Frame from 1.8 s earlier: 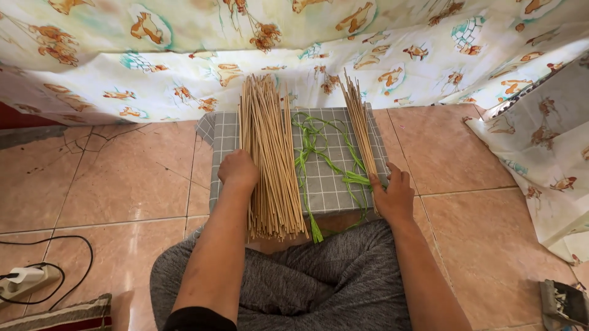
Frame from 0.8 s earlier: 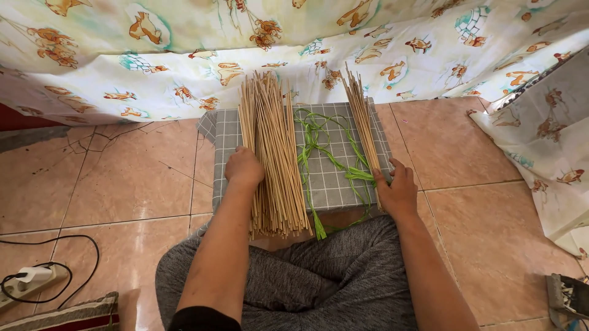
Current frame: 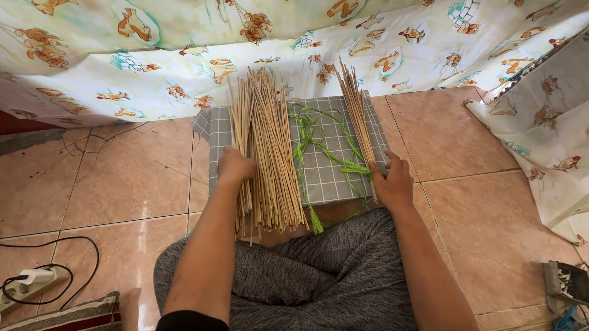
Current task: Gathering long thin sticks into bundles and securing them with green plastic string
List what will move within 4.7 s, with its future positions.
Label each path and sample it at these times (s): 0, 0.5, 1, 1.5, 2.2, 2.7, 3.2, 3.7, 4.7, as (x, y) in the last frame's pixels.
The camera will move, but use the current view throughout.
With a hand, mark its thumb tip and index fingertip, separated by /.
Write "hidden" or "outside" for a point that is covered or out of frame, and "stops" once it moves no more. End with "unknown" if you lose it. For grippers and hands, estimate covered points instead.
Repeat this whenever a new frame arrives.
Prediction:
bundle of long thin sticks: (242, 149) (233, 157) (231, 157) (228, 131) (394, 84) (379, 95) (380, 99) (372, 95) (355, 97)
left hand: (248, 160)/(230, 155) (245, 152)/(242, 156) (244, 161)/(236, 159) (241, 150)/(233, 146) (368, 151)/(361, 119) (346, 161)/(338, 172) (345, 162)/(338, 171) (340, 159)/(333, 177) (341, 168)/(336, 169)
right hand: (372, 161)/(387, 153) (372, 161)/(385, 155) (371, 162)/(384, 156) (371, 164)/(385, 157) (341, 132)/(357, 57) (332, 133)/(340, 113) (330, 137)/(334, 116) (329, 134)/(330, 123) (323, 142)/(323, 137)

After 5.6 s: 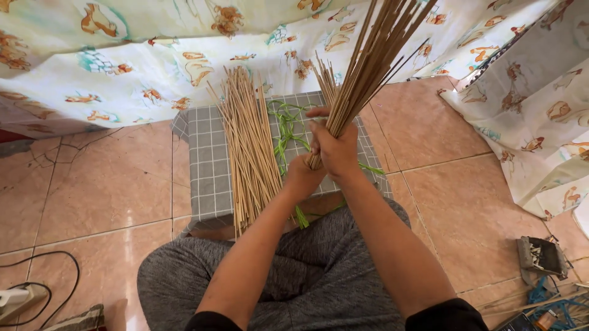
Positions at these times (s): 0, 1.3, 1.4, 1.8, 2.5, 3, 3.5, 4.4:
bundle of long thin sticks: (357, 92) (339, 94) (343, 92) (335, 107) (344, 146) (335, 153) (332, 157) (331, 153)
few thin sticks: hidden hidden hidden hidden hidden hidden (226, 154) (205, 150)
left hand: (327, 162)/(320, 174) (324, 160)/(317, 168) (324, 163)/(316, 172) (330, 183)/(328, 189) (280, 200)/(275, 192) (240, 167)/(233, 172) (227, 166)/(232, 169) (213, 174)/(231, 182)
right hand: (312, 124)/(308, 115) (301, 134)/(301, 135) (306, 121)/(304, 128) (307, 124)/(308, 113) (324, 185)/(318, 170) (323, 197)/(314, 182) stops

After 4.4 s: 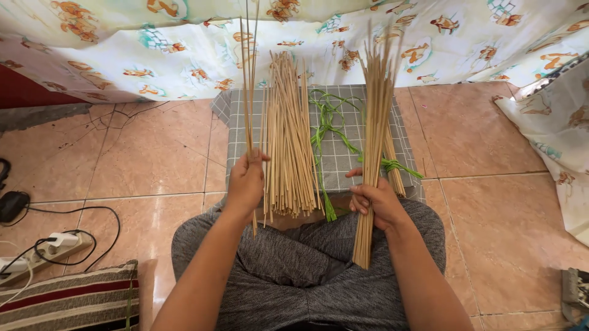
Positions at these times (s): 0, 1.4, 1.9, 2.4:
bundle of long thin sticks: (374, 147) (408, 103) (407, 98) (416, 85)
left hand: (254, 153)/(269, 163) (357, 150)/(356, 144) (372, 163)/(360, 138) (381, 158)/(370, 145)
right hand: (353, 190)/(348, 174) (356, 125)/(349, 133) (359, 121)/(349, 136) (361, 105)/(369, 97)

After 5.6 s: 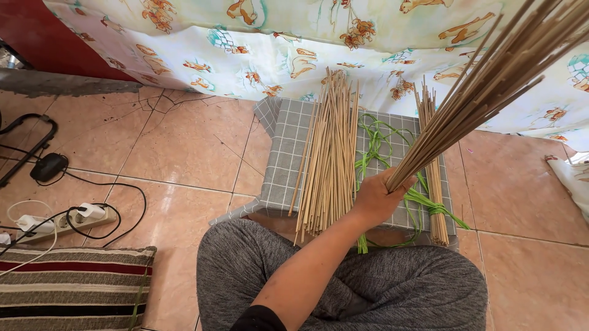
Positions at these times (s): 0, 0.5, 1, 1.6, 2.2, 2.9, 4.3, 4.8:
bundle of long thin sticks: (446, 129) (450, 128) (433, 121) (457, 119) (470, 128) (343, 111) (349, 120) (342, 119)
green plastic string: hidden hidden hidden hidden hidden hidden (406, 131) (391, 217)
left hand: (411, 180)/(411, 181) (413, 179)/(413, 183) (412, 178)/(405, 185) (407, 183)/(398, 195) (409, 186)/(408, 187) (364, 163)/(361, 165) (367, 168)/(367, 173) (363, 167)/(363, 177)

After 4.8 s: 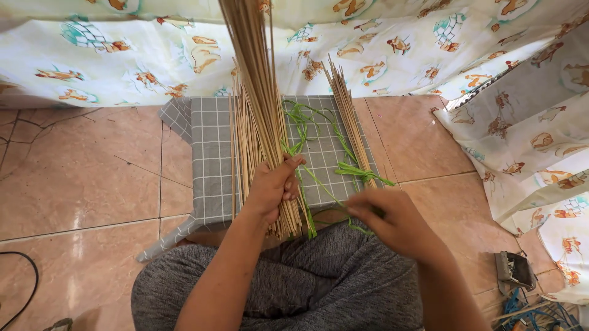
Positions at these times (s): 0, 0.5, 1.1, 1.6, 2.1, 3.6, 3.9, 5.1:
bundle of long thin sticks: (263, 110) (212, 117) (251, 120) (313, 139) (339, 132) (289, 123) (230, 120) (212, 135)
green plastic string: (333, 196) (374, 249) (347, 286) (349, 297) (343, 298) (358, 222) (358, 215) (321, 243)
left hand: (296, 154)/(299, 164) (257, 146)/(267, 149) (283, 160)/(289, 168) (316, 191)/(312, 211) (334, 210)/(334, 211) (311, 174)/(320, 175) (268, 157)/(288, 179) (276, 164)/(293, 183)
right hand: (353, 211)/(344, 209) (437, 264)/(428, 255) (350, 226)/(347, 209) (386, 213)/(384, 210) (374, 196)/(372, 189) (375, 161)/(377, 150) (395, 180)/(408, 170) (303, 235)/(298, 216)

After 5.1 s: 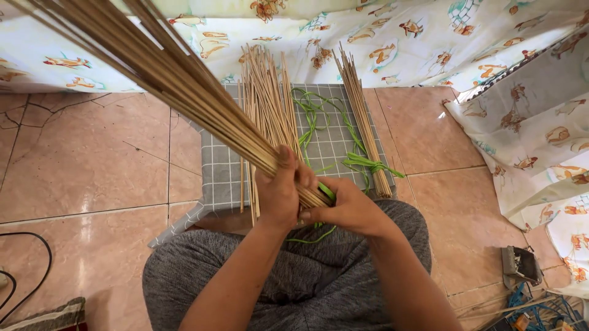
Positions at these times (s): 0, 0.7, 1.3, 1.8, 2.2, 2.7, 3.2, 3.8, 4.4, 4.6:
bundle of long thin sticks: (216, 115) (196, 130) (223, 131) (244, 126) (201, 158) (213, 217) (195, 226) (192, 233) (183, 246) (183, 255)
green plastic string: (324, 225) (357, 202) (337, 229) (343, 248) (359, 235) (333, 234) (381, 212) (362, 178) (386, 196) (401, 195)
left hand: (280, 145)/(297, 164) (259, 139)/(277, 165) (287, 149)/(301, 171) (322, 156)/(323, 178) (280, 197)/(215, 200) (311, 220)/(307, 201) (334, 236)/(309, 216) (327, 235)/(309, 214) (359, 254)/(317, 187) (356, 251)/(309, 167)
right hand: (306, 217)/(301, 199) (395, 205)/(374, 190) (330, 207)/(329, 177) (310, 208)/(307, 201) (314, 206)/(332, 201) (328, 206)/(335, 198) (379, 184)/(363, 172) (435, 149)/(364, 140) (434, 213)/(354, 184) (428, 218)/(372, 175)

